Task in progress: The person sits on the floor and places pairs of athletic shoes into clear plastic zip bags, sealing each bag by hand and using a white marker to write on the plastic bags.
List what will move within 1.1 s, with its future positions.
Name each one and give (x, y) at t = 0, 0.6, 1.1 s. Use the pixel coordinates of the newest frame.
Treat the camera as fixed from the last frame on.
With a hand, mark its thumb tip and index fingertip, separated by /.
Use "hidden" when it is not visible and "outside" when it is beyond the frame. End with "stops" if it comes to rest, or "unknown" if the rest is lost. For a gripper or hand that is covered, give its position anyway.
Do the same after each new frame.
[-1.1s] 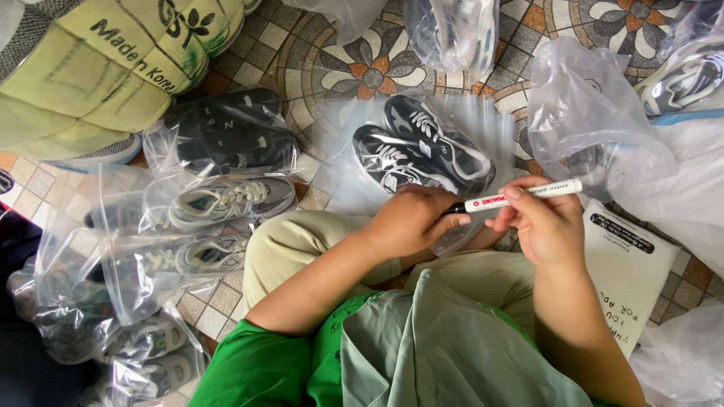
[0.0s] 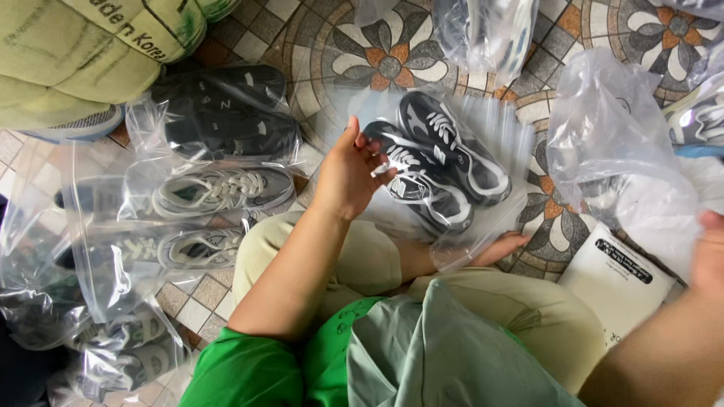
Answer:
left hand: (358, 125)/(370, 151) (409, 165)/(387, 154) (412, 178)/(373, 136)
right hand: (723, 214)/(713, 193) (419, 134)/(420, 127) (419, 145)/(416, 138)

